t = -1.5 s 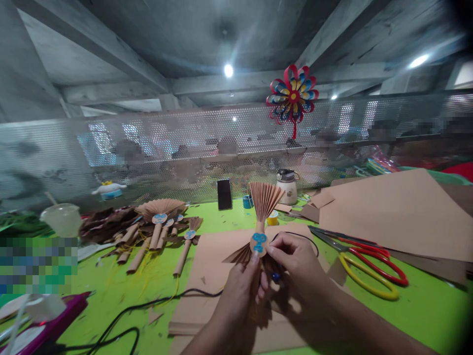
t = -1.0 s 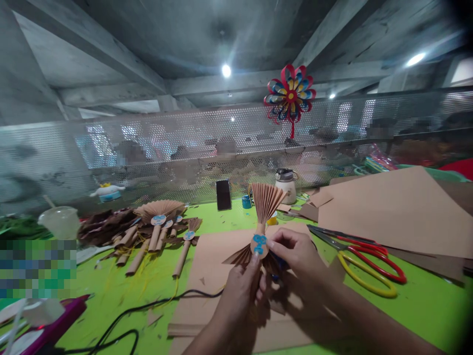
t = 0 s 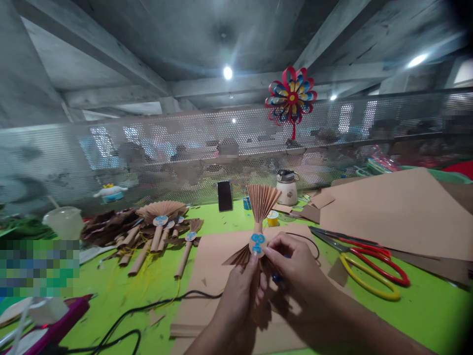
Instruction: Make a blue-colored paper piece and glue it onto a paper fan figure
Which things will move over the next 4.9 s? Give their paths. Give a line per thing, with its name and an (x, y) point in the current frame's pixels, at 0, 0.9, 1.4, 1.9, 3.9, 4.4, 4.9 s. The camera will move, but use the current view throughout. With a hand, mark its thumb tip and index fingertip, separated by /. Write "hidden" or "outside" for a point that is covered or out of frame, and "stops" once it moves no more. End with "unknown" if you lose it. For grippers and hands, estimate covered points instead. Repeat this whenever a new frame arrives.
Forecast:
left hand: (258, 252)/(268, 289) (262, 254)/(271, 291) (259, 255)/(270, 296) (259, 254)/(270, 291) (265, 260)/(269, 292) (261, 259)/(267, 290) (256, 255)/(266, 290)
right hand: (264, 247)/(271, 256) (265, 247)/(275, 255) (264, 245)/(272, 253) (263, 250)/(270, 253) (263, 247)/(261, 257) stops

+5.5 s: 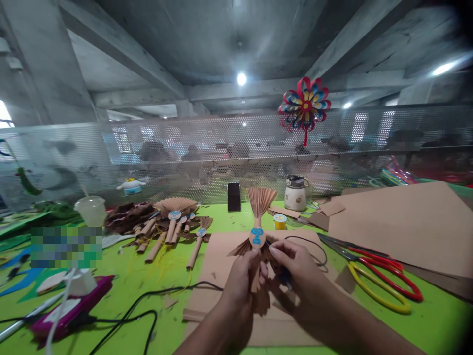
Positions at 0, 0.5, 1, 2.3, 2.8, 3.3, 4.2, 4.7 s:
brown pleated paper fan figure with blue emblem: (257, 237) (229, 231) (241, 238) (251, 235) (249, 235) (250, 235) (266, 243) (266, 243)
blue hot glue gun: (285, 275) (285, 275) (285, 275) (285, 275) (292, 258) (298, 244) (311, 223) (312, 222)
left hand: (258, 247)/(266, 273) (236, 236)/(242, 240) (251, 244)/(254, 250) (259, 245)/(256, 247) (257, 244)/(252, 243) (256, 245)/(252, 244) (269, 254)/(267, 257) (271, 255)/(269, 256)
right hand: (271, 250)/(270, 256) (273, 250)/(274, 255) (274, 252)/(276, 260) (291, 209)/(290, 207) unknown

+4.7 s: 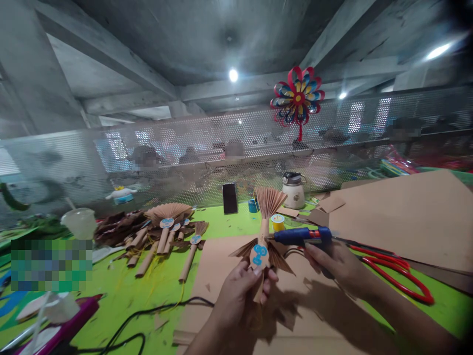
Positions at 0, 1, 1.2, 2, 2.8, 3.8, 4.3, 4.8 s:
brown pleated paper fan figure with blue emblem: (259, 253) (261, 255) (261, 254) (262, 255) (265, 255) (257, 251) (238, 244) (238, 245)
blue hot glue gun: (305, 237) (303, 238) (306, 235) (309, 234) (309, 236) (310, 226) (318, 221) (283, 246)
left hand: (265, 268)/(264, 268) (265, 268)/(264, 270) (266, 268)/(265, 270) (267, 269)/(265, 271) (268, 273)/(270, 270) (259, 267)/(259, 264) (245, 256)/(244, 253) (246, 257)/(245, 251)
right hand: (306, 247)/(320, 270) (302, 245)/(316, 268) (306, 243)/(319, 267) (309, 243)/(319, 266) (308, 244)/(318, 266) (307, 232)/(309, 244) (310, 225)/(307, 233) (290, 252)/(286, 241)

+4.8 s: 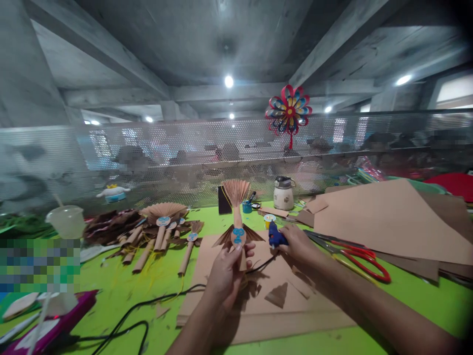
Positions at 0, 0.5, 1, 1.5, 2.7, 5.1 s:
brown pleated paper fan figure with blue emblem: (238, 236) (248, 239) (255, 234) (257, 235) (255, 240) (258, 243)
blue hot glue gun: (276, 236) (265, 234) stops
left hand: (245, 245)/(243, 242) (255, 248)/(254, 247) (255, 249)/(259, 254) (258, 251)/(261, 265) (255, 248)/(258, 268) unknown
right hand: (281, 245)/(278, 236) (262, 238)/(260, 245) (264, 233)/(265, 241) (264, 233)/(266, 240) (262, 238)/(264, 243) (263, 247)/(257, 248)

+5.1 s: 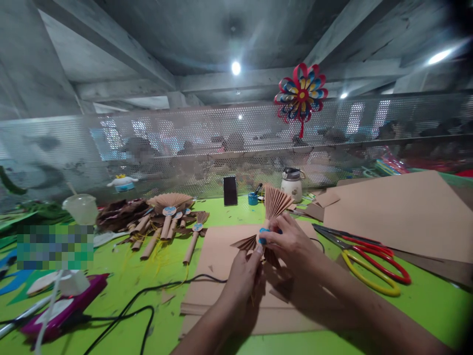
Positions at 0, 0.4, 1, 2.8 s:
brown pleated paper fan figure with blue emblem: (263, 237) (261, 235) (261, 233) (228, 216)
right hand: (268, 241)/(261, 241) (270, 241)/(260, 234) (264, 236)/(269, 241) (272, 239)/(274, 247)

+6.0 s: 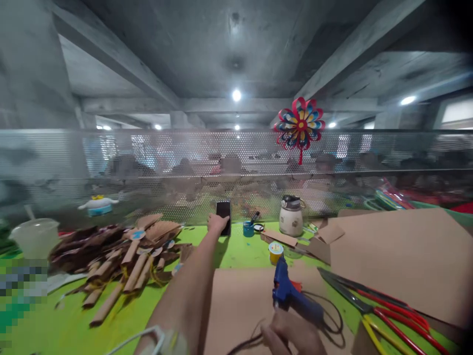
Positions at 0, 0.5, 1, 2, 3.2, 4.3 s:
black smartphone: (223, 217) (221, 217) (243, 227) (249, 303) (252, 327) (259, 311)
left hand: (221, 212)/(216, 212) (224, 218)/(219, 217) (245, 223)/(246, 222) (232, 282)/(250, 283) unknown

